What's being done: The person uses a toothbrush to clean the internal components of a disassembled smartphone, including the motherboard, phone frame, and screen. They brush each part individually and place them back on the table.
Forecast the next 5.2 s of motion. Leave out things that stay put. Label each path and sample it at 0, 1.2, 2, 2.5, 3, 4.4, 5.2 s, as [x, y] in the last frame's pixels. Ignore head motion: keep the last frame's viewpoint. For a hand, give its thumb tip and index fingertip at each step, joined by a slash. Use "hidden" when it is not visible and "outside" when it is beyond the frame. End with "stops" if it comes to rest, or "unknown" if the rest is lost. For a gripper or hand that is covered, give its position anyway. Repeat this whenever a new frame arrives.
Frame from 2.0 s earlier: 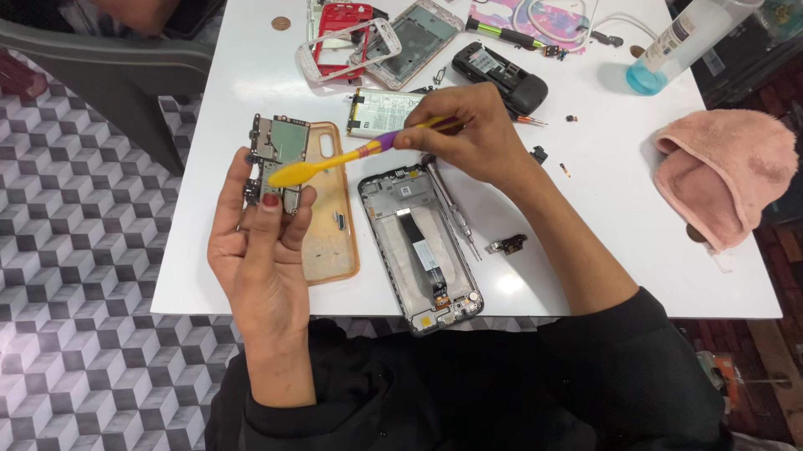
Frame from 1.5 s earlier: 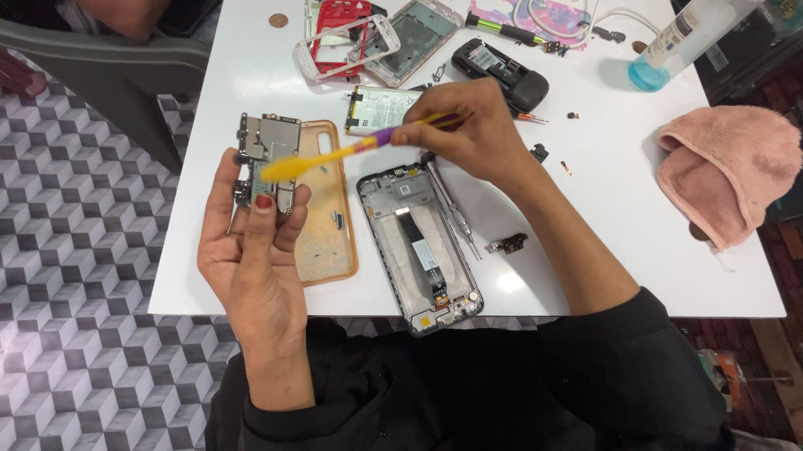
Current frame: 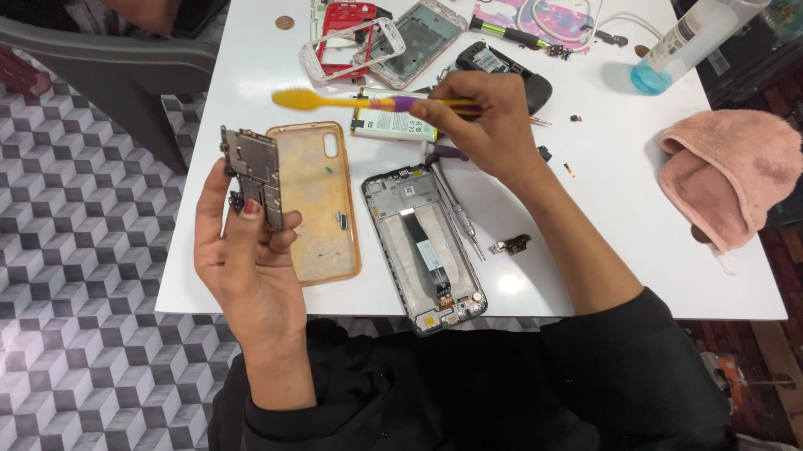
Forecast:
yellow and purple toothbrush: [379, 104] [352, 154] [347, 153] [348, 159] [350, 166] [347, 160] [345, 157]
left hand: [248, 200]/[228, 162] [264, 203]/[225, 177] [258, 200]/[231, 166] [255, 202]/[226, 162] [253, 203]/[226, 165] [221, 208]/[230, 174] [223, 212]/[226, 169]
right hand: [414, 108]/[429, 114] [391, 157]/[397, 156] [388, 155]/[397, 159] [384, 160]/[395, 161] [386, 166]/[390, 168] [384, 162]/[397, 156] [385, 159]/[398, 157]

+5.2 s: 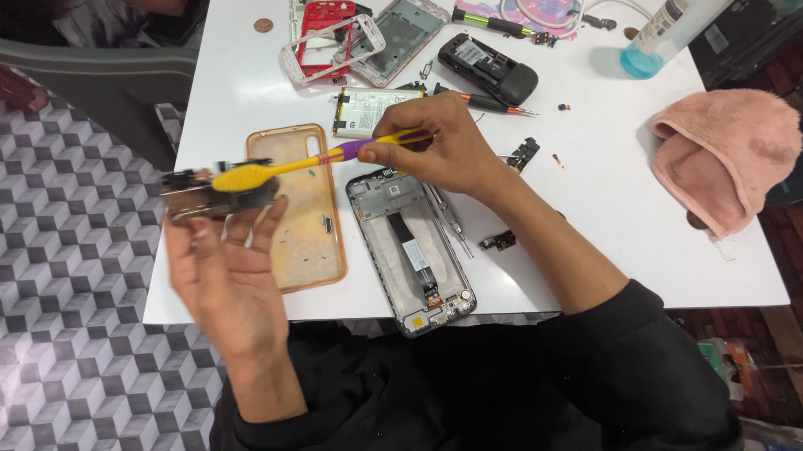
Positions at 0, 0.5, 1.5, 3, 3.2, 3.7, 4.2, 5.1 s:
yellow and purple toothbrush: [324, 158] [318, 161] [315, 174] [330, 180] [353, 194] [385, 164] stops
phone motherboard: [218, 193] [192, 198] [191, 230] [246, 210] [273, 212] [318, 224] [325, 234] [304, 232]
left hand: [197, 221]/[200, 177] [187, 217]/[169, 174] [163, 253]/[117, 196] [163, 217]/[214, 142] [202, 212]/[267, 150] [268, 206]/[338, 164] [263, 218]/[342, 166] [227, 222]/[316, 160]
right hand: [364, 158]/[379, 155] [359, 165]/[370, 165] [354, 178]/[373, 176] [361, 172]/[379, 150] [383, 174]/[378, 150] [421, 142]/[416, 119] [422, 144]/[419, 128] [424, 148]/[421, 131]

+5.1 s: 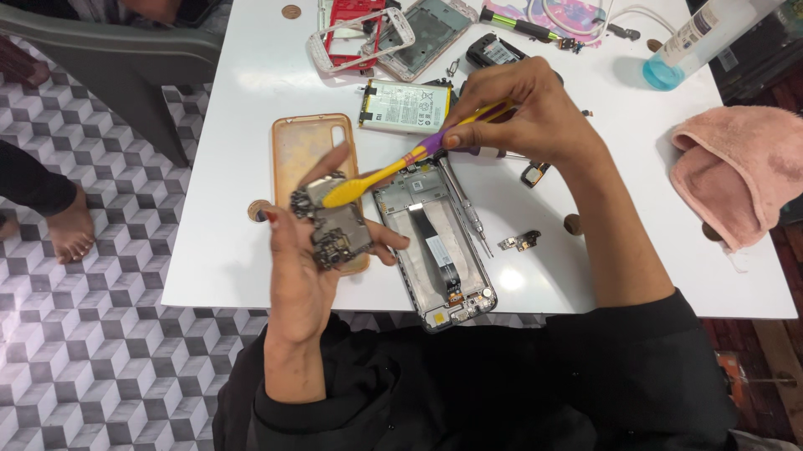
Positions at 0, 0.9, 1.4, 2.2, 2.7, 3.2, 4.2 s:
yellow and purple toothbrush: [409, 159] [420, 145] [421, 146] [418, 176] [411, 161] [393, 168] [402, 163]
phone motherboard: [331, 222] [326, 227] [321, 230] [298, 225] [310, 227] [324, 223] [325, 230]
left hand: [261, 207]/[343, 151] [260, 208]/[347, 154] [264, 205]/[343, 155] [236, 212]/[307, 153] [249, 213]/[327, 157] [266, 229]/[336, 150] [279, 205]/[336, 162]
right hand: [449, 145]/[447, 128] [457, 136]/[455, 117] [460, 137]/[460, 118] [453, 163]/[449, 140] [442, 151]/[442, 134] [430, 156]/[430, 136] [436, 150]/[432, 129]

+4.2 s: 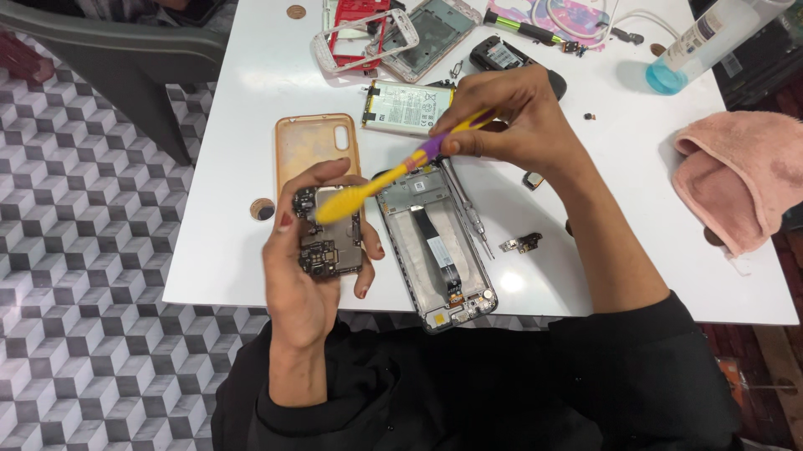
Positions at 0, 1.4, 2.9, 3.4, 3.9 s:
yellow and purple toothbrush: [408, 165] [394, 179] [395, 87] [463, 139] [449, 145]
phone motherboard: [330, 231] [338, 211] [299, 194] [307, 185] [316, 187]
left hand: [286, 205]/[342, 163] [279, 198]/[355, 168] [301, 186]/[269, 159] [329, 203]/[299, 160] [327, 199]/[294, 165]
right hand: [442, 153]/[438, 132] [428, 161]/[428, 135] [423, 96]/[453, 94] [495, 90]/[524, 111] [483, 94]/[496, 110]

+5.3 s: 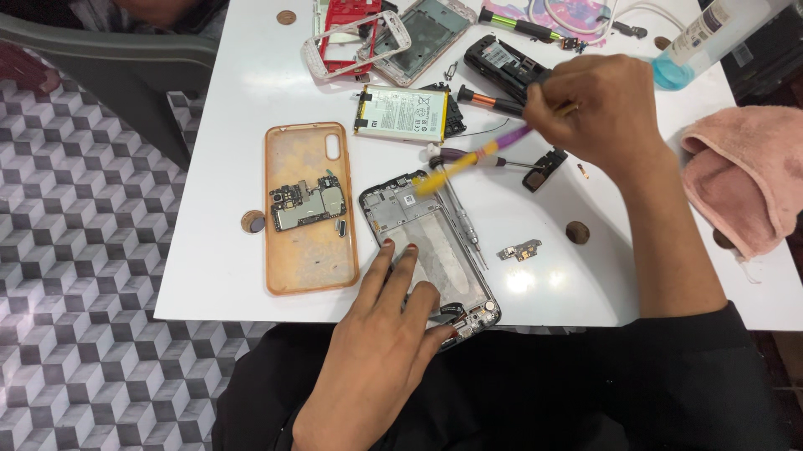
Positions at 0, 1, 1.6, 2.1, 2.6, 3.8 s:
yellow and purple toothbrush: [487, 150] [475, 171] [451, 164] [460, 176] [447, 181] [449, 183]
black smartphone frame with flex cable: [428, 258] [429, 260] [429, 261] [429, 260] [429, 259] [424, 242]
left hand: [452, 333]/[425, 303] [451, 334]/[430, 296] [451, 335]/[430, 297] [450, 335]/[433, 292] [450, 336]/[441, 296] [447, 347]/[445, 308]
right hand: [535, 89]/[556, 110] [507, 123]/[525, 136] [493, 110]/[508, 127] [487, 123]/[504, 136] [481, 126]/[495, 140] [479, 126]/[498, 143]

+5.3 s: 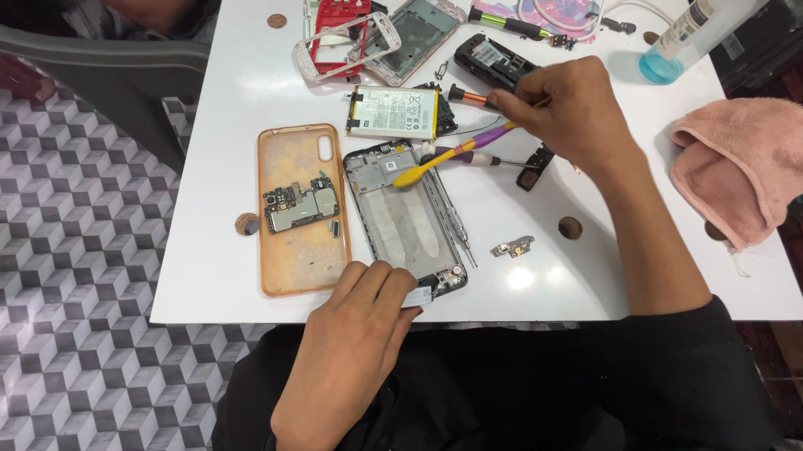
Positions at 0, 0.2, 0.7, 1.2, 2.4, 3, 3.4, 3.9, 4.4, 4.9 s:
yellow and purple toothbrush: [469, 147] [499, 194] [497, 184] [465, 171] [474, 235] [484, 183] [513, 206] [500, 143] [541, 338] [520, 339]
black smartphone frame with flex cable: [403, 220] [403, 220] [403, 221] [407, 222] [407, 222] [407, 221] [407, 221] [413, 221] [415, 225] [430, 222]
left hand: [417, 313]/[406, 295] [417, 313]/[410, 287] [417, 309]/[408, 278] [416, 315]/[402, 274] [417, 318]/[369, 202] [411, 315]/[368, 200] [420, 309]/[410, 216] [432, 307]/[438, 235] [448, 313]/[441, 257] [440, 310]/[429, 275]
right hand: [497, 95]/[521, 105] [512, 146]/[528, 146] [510, 139]/[527, 141] [495, 157]/[504, 147] [510, 211]/[490, 200] [537, 162]/[520, 157] [560, 185]/[542, 174] [556, 141]/[554, 128] [579, 421]/[567, 385] [569, 418]/[548, 365]

